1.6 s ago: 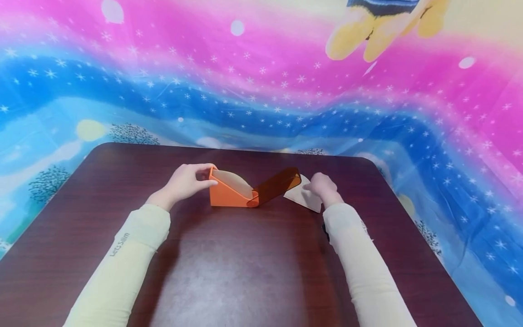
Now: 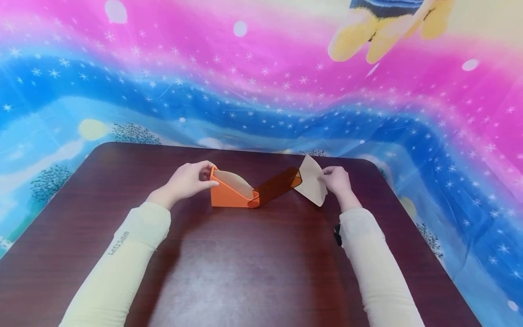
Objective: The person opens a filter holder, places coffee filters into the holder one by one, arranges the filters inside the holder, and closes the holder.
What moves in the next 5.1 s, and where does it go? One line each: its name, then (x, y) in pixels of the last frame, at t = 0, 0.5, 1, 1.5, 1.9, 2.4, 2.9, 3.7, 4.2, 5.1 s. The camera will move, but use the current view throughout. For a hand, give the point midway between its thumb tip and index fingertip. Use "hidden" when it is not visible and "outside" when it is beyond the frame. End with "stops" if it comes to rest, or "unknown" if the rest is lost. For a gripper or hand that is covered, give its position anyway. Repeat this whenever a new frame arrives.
brown paper coffee filter: (311, 181) (316, 169) (313, 158) (305, 149) (294, 147) (281, 147) (272, 152) (261, 161) (255, 166) (247, 172)
right hand: (324, 175) (330, 165) (329, 154) (322, 146) (312, 144) (298, 143) (289, 147) (275, 156) (268, 160) (260, 166)

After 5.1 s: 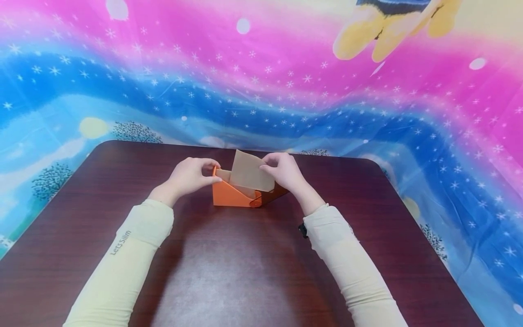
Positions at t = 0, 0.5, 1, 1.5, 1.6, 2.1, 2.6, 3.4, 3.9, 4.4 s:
brown paper coffee filter: (250, 173) (248, 174) (246, 178) (242, 181) (240, 181) (237, 182) (235, 182) (234, 182) hidden hidden
right hand: (262, 166) (259, 169) (256, 172) (250, 176) (249, 177) (245, 181) (242, 185) (242, 187) (262, 169) (297, 181)

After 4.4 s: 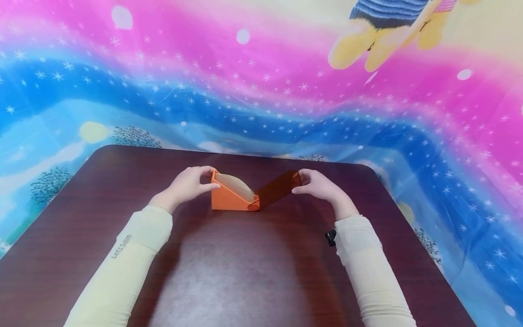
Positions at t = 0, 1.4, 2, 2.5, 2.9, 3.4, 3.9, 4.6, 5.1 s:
right hand: (294, 185) (255, 187) (250, 189) stops

